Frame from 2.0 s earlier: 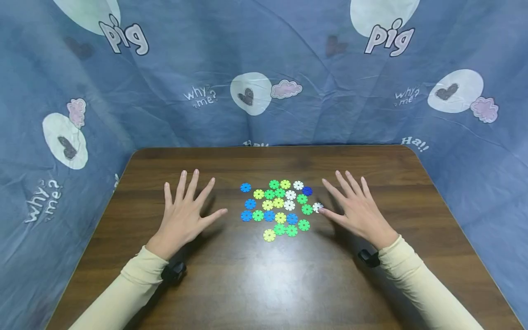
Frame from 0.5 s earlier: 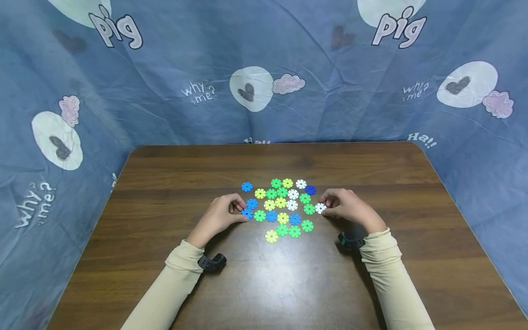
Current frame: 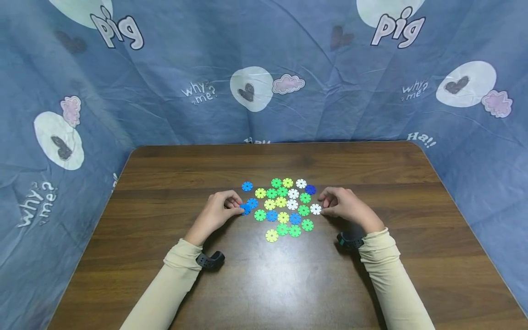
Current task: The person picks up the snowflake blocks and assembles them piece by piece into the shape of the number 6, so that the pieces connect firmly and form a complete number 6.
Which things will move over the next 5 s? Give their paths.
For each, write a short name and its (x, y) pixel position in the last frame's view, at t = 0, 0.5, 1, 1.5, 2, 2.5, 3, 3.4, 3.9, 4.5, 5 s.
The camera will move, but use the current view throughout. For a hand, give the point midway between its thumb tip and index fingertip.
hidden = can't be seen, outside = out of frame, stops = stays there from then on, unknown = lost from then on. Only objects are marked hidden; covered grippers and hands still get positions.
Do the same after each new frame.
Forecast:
light blue snowflake block: (245, 209) (245, 202) (251, 201) (260, 210) (263, 211) (263, 211) (264, 214) (263, 214) (266, 212) (264, 204) (262, 203)
white snowflake block: (316, 209) (314, 211) (307, 205) (278, 207) (273, 210) (273, 210) (271, 212) (270, 213) (272, 212) (271, 205) (270, 204)
left hand: (236, 207) (236, 200) (242, 198) (251, 205) (252, 205) (251, 205) (253, 208) (253, 209) (255, 208) (253, 206) (251, 204)
right hand: (313, 208) (309, 211) (301, 203) (273, 209) (269, 211) (269, 211) (268, 214) (267, 216) (268, 212) (279, 207) (298, 224)

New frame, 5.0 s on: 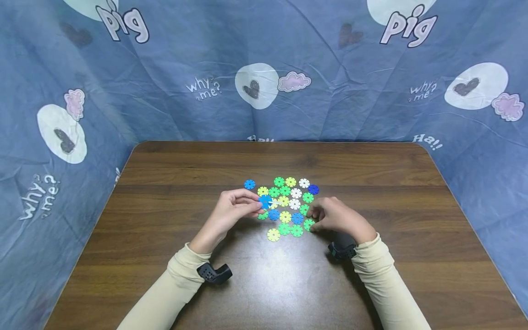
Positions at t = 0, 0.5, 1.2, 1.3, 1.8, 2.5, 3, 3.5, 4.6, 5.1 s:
green snowflake block: (309, 225) (308, 223) (289, 204) (288, 203) (289, 202) (288, 203) (287, 206) (285, 208) (283, 207) (276, 210)
right hand: (301, 224) (302, 223) (282, 204) (282, 203) (283, 202) (282, 203) (280, 207) (279, 209) (278, 209) (274, 212)

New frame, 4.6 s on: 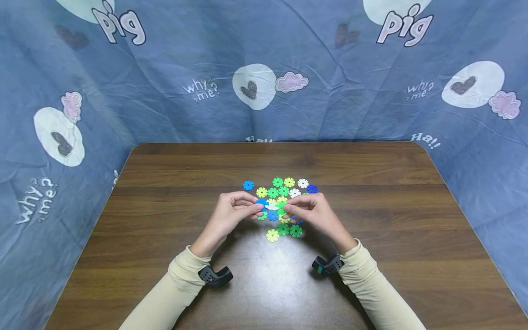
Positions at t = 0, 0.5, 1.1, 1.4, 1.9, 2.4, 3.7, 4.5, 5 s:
light blue snowflake block: (262, 205) (263, 196) (255, 194) (255, 193) (255, 193) (254, 193) (254, 193) (253, 197) (255, 192)
white snowflake block: (271, 207) (269, 204) (262, 200) (262, 200) (262, 200) (261, 200) (261, 201) (259, 205) (261, 200)
green snowflake block: (281, 207) (275, 210) (270, 208) (269, 207) (269, 208) (268, 207) (268, 209) (266, 213) (268, 209)
light blue snowflake block: (296, 219) (296, 219) (296, 219) (296, 219) (296, 218) (282, 208) (276, 212) (274, 216) (275, 211)
left hand: (253, 205) (259, 211) (259, 211) (258, 211) (258, 211) (258, 211) (258, 213) (257, 216) (259, 211)
right hand: (276, 209) (272, 213) (280, 216) (286, 219) (287, 218) (277, 208) (272, 213) stops

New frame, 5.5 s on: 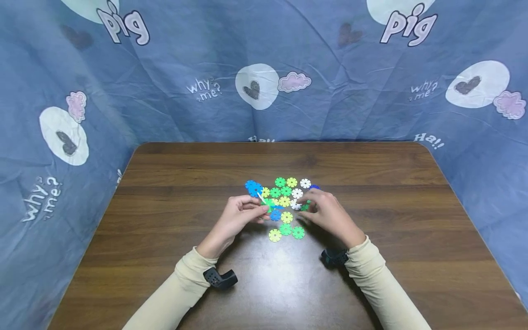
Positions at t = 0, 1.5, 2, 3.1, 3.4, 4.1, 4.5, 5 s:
light blue snowflake block: (257, 190) (254, 192) (256, 191) (255, 194) (254, 188) (252, 183) (249, 181) (248, 180)
white snowflake block: (262, 198) (261, 199) (262, 199) (262, 201) (259, 196) (256, 193) (253, 190) (252, 189)
green snowflake block: (269, 205) (269, 205) (270, 206) (269, 210) (266, 204) (260, 203) (256, 199) (256, 198)
light blue snowflake block: (277, 208) (278, 207) (279, 209) (277, 212) (275, 208) (269, 208) (266, 205) (265, 204)
green snowflake block: (305, 208) (290, 208) (290, 209) (286, 212) (285, 208) (279, 210) (275, 209) (274, 208)
right hand: (289, 208) (285, 207) (283, 207) (280, 212) (279, 209) (274, 213) (285, 227) (288, 232)

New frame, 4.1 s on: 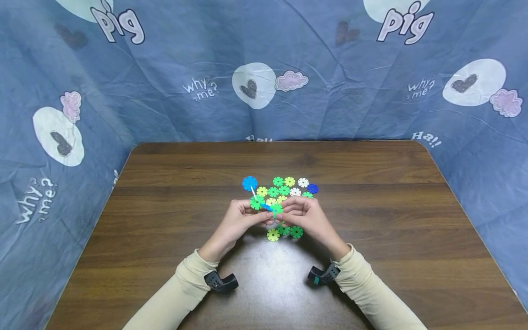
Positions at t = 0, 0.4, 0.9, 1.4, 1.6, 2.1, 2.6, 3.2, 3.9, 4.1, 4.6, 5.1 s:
green snowflake block: (296, 233) (296, 233) (294, 229) (297, 229) (290, 219) (285, 208) (282, 211) (280, 214) (279, 210) stops
right hand: (272, 212) (283, 226) (286, 231) (289, 230) (284, 218) (281, 209) (278, 212) (275, 215) (284, 204) (284, 203) (286, 208) (287, 207)

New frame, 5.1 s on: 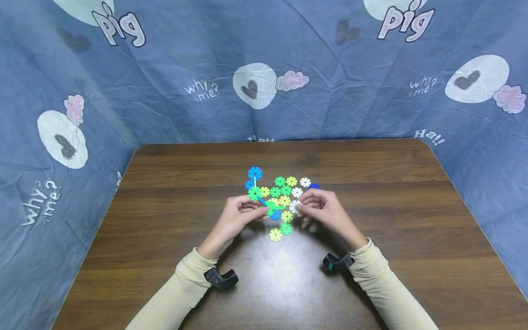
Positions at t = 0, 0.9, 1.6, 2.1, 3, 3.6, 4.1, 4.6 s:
light blue snowflake block: (255, 173) (258, 176) (257, 170) (260, 167) (262, 163) (261, 162) (262, 163) (266, 164)
white snowflake block: (255, 182) (258, 186) (256, 179) (257, 175) (257, 171) (256, 170) (258, 171) (261, 171)
green snowflake block: (255, 193) (258, 197) (254, 190) (254, 185) (252, 180) stops
light blue snowflake block: (262, 202) (265, 205) (262, 200) (258, 195) (253, 190) stops
green snowflake block: (270, 208) (274, 211) (269, 205) (262, 203) (256, 199) stops
green snowflake block: (279, 208) (282, 213) (277, 207) (271, 207) (265, 205) stops
white snowflake block: (295, 207) (289, 212) (287, 208) (281, 210) (274, 209) stops
green snowflake block: (309, 195) (309, 195) (309, 195) (309, 195) (309, 196) (307, 201) (289, 205) (285, 210)
right hand: (289, 207) (283, 211) (283, 210) (276, 215) (298, 197) (297, 202) (283, 206) (279, 209)

